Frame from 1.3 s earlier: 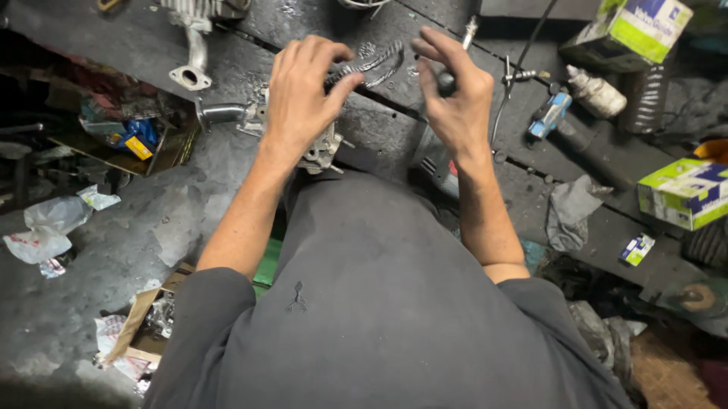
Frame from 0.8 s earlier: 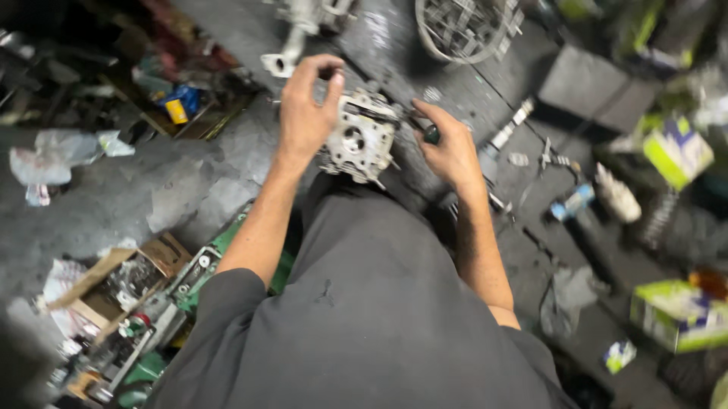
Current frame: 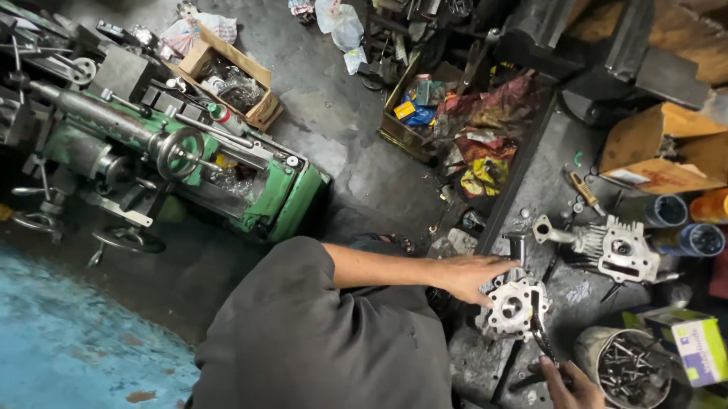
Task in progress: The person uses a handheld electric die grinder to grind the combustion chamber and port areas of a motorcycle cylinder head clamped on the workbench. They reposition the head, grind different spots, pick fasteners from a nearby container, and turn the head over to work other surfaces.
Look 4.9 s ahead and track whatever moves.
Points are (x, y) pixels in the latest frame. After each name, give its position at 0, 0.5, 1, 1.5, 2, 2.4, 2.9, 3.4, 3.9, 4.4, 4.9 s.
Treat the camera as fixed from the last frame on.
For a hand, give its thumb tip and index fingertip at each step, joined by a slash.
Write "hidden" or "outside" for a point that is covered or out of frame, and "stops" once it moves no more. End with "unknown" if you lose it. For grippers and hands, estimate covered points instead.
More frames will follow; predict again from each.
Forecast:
aluminium cylinder head with dark intake pipe: (513, 306) (516, 314) (515, 311) (513, 314) (498, 310) (513, 314) stops
dark metal timing chain: (539, 331) (551, 306) (529, 301) stops
left hand: (489, 306)/(519, 259) (479, 320)/(521, 277) (483, 318)/(512, 264) (495, 295)/(499, 261) (484, 281)/(489, 259) (528, 292)/(542, 280) (543, 282)/(558, 278) (534, 227)/(542, 224) (362, 241)/(360, 238) (500, 203)/(495, 207) (471, 251)/(462, 241)
right hand: (544, 362)/(545, 365) (587, 314)/(584, 307) (579, 294)/(570, 274) (543, 352)/(543, 350) (547, 404)/(546, 404) outside outside outside (330, 356)/(329, 348) (394, 393)/(398, 383) (490, 367)/(493, 361)

